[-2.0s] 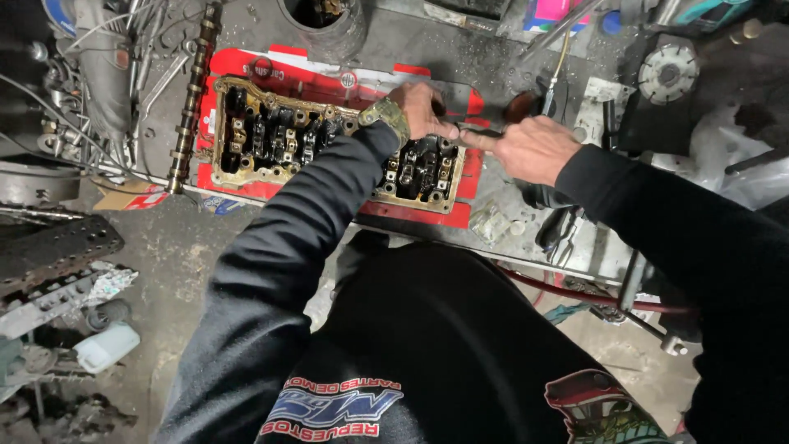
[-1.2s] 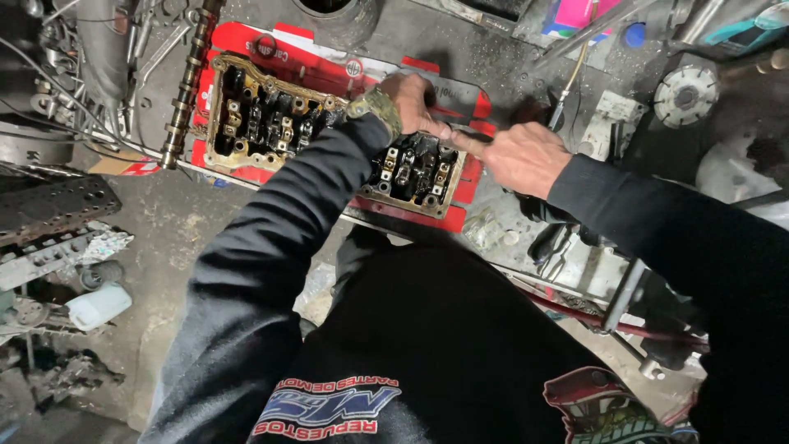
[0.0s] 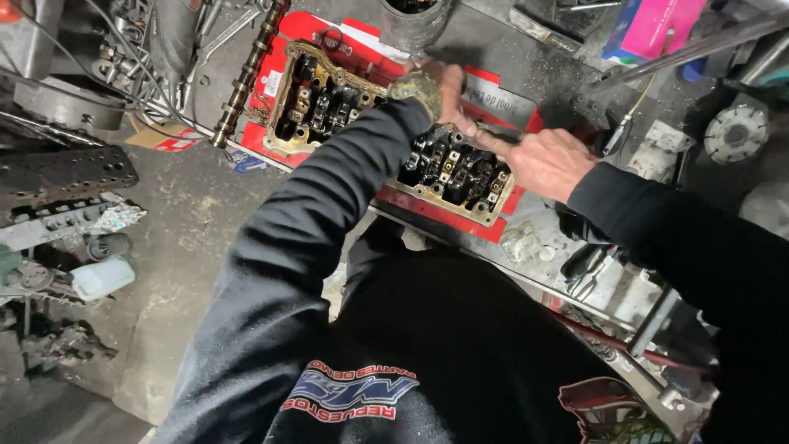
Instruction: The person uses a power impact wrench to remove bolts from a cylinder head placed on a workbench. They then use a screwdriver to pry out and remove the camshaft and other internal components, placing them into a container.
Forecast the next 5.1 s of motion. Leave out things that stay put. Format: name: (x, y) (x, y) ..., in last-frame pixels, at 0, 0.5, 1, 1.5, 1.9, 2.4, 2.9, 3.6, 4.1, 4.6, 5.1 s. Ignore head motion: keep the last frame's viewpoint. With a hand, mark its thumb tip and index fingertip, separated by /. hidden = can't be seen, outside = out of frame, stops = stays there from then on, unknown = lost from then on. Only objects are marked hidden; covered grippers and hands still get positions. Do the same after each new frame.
wooden-handled metal scraper: (498, 133) (445, 114) (447, 110) (424, 110) (418, 103) (400, 97) (383, 89) (376, 85) (336, 75) (341, 75) (329, 60)
left hand: (468, 139)/(444, 99) (422, 123)/(394, 86) (426, 119)/(400, 73) (399, 116)/(377, 76) (395, 113)/(371, 70) (382, 107)/(353, 62) (365, 95)/(337, 45) (355, 92)/(328, 46) (317, 83)/(287, 47) (325, 77)/(293, 34) (316, 58)/(275, 49)
right hand: (521, 161)/(483, 134) (472, 136)/(429, 115) (466, 133)/(428, 114) (446, 126)/(400, 102) (435, 119)/(385, 94) (430, 113)/(372, 87) (405, 103)/(357, 80) (394, 101)/(358, 79) (346, 92)/(317, 70) (356, 94)/(322, 68) (339, 72)/(311, 50)

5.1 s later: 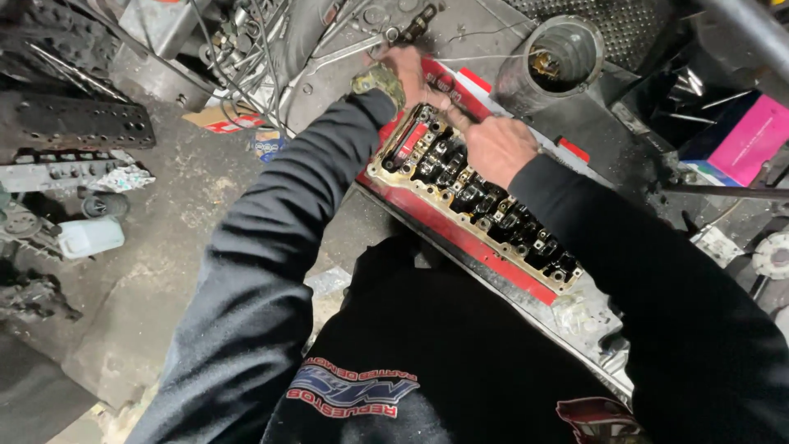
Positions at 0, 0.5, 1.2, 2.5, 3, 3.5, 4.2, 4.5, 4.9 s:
wooden-handled metal scraper: (466, 116) (459, 103) (443, 92) (387, 211) (371, 193) (375, 179) (409, 144) (432, 102) (364, 187)
left hand: (448, 108)/(409, 87) (443, 103)/(419, 86) (416, 100)/(407, 92) (375, 140)/(372, 132) (378, 140)/(381, 131) (384, 123)/(390, 115) (392, 105)/(395, 98) (379, 102)/(384, 97) (392, 145)/(395, 143)
right hand: (482, 134)/(457, 104) (482, 126)/(449, 96) (462, 105)/(424, 103) (381, 224)/(384, 192) (371, 205)/(386, 178) (374, 188)/(390, 159) (403, 150)/(427, 145) (434, 121)/(447, 137) (357, 205)/(377, 210)

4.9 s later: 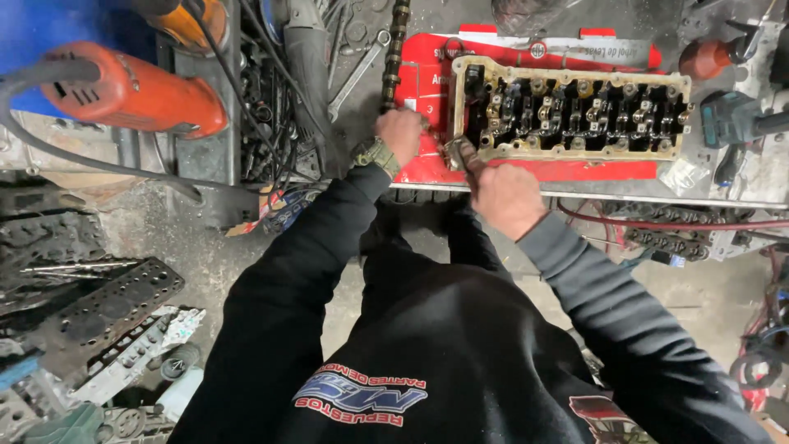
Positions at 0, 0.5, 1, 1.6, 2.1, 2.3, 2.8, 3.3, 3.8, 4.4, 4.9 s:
wooden-handled metal scraper: (465, 168) (459, 164) (476, 193) (463, 208) (452, 200) (448, 187) (441, 142) (447, 135) (465, 211) (497, 171) (513, 184)
left hand: (423, 129)/(423, 126) (433, 157)/(435, 129) (401, 150)/(404, 137) (401, 142)/(401, 136) (408, 143)/(400, 144) (422, 169)/(416, 159) (437, 195)/(438, 171) (426, 174)/(427, 153) (449, 259)/(453, 230) (477, 238)/(484, 203) (485, 246)/(494, 209)
right hand: (473, 186)/(486, 181) (471, 185)/(481, 185) (473, 206)/(472, 185) (461, 225)/(460, 200) (443, 208)/(451, 199) (449, 208)/(445, 170) (446, 160)/(452, 149) (453, 142)/(465, 149) (464, 228)/(459, 204) (513, 180)/(524, 185) (531, 199)/(521, 192)

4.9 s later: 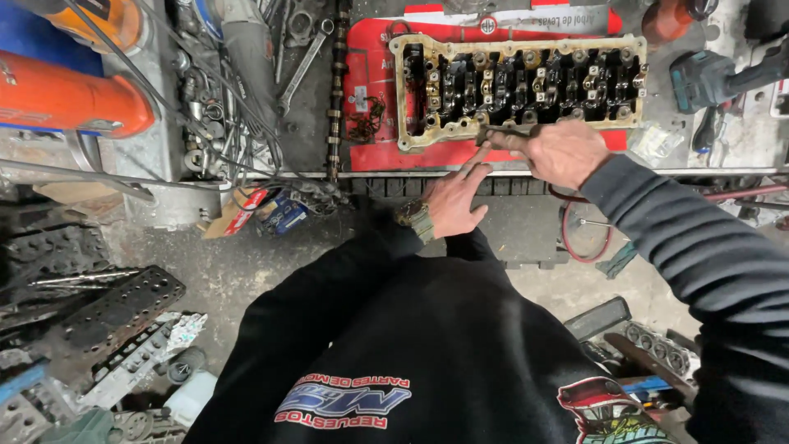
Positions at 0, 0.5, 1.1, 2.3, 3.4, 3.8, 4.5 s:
wooden-handled metal scraper: (507, 139) (488, 131) (507, 121) (485, 135) (547, 157) (695, 157) (711, 128)
left hand: (484, 209)/(490, 170) (484, 206)/(479, 159) (511, 192)/(498, 156) (490, 202)/(478, 168) (555, 200)/(548, 172) (654, 200)/(681, 159) (666, 190)/(675, 140)
right hand: (524, 150)/(514, 146) (501, 143)/(478, 136) (529, 130)/(497, 123) (491, 148)/(468, 137) (547, 175)/(528, 141) (707, 164)/(688, 142) (725, 139)/(693, 126)

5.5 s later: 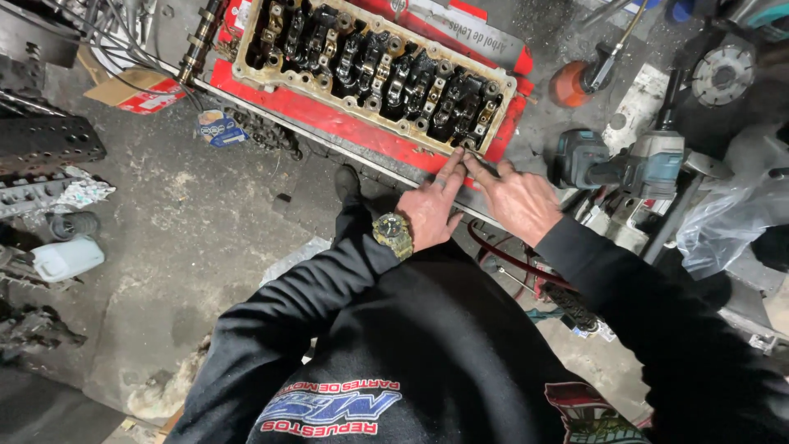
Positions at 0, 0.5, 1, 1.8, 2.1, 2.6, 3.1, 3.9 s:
wooden-handled metal scraper: (485, 166) (406, 133) (296, 82) (390, 149) (516, 193) (522, 187) (540, 148) (573, 86)
left hand: (458, 216)/(461, 167) (388, 185)/(384, 133) (294, 141)/(276, 81) (332, 138)/(336, 106) (453, 215)/(494, 174) (476, 217)/(516, 168) (487, 208)/(505, 164) (434, 153)/(444, 127)
right hand: (481, 184)/(469, 159) (398, 151)/(391, 131) (287, 99)/(290, 87) (384, 164)/(386, 131) (505, 196)/(518, 173) (515, 188)/(528, 165) (535, 150)/(547, 124) (570, 104)/(550, 85)

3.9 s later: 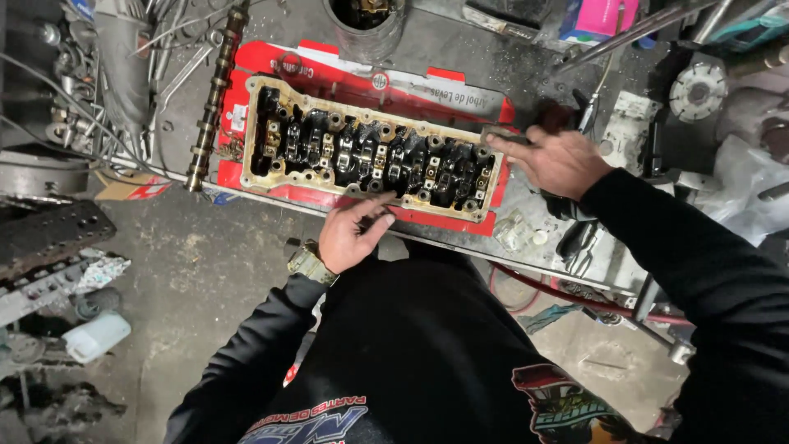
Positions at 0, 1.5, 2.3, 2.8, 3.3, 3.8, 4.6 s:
wooden-handled metal scraper: (513, 141) (231, 78) (208, 64) (224, 73) (203, 73) (492, 162) (476, 199)
left hand: (389, 222)/(395, 198) (237, 233)/(230, 212) (185, 213)/(181, 193) (183, 216)/(182, 197) (209, 195)/(194, 164) (253, 163)/(258, 118) (293, 31)/outside
right hand: (513, 158)/(492, 141) (255, 98)/(238, 84) (252, 61)/(227, 80) (233, 83)/(244, 70) (208, 75)/(229, 67) (498, 141)/(507, 140) (489, 188)/(494, 185)

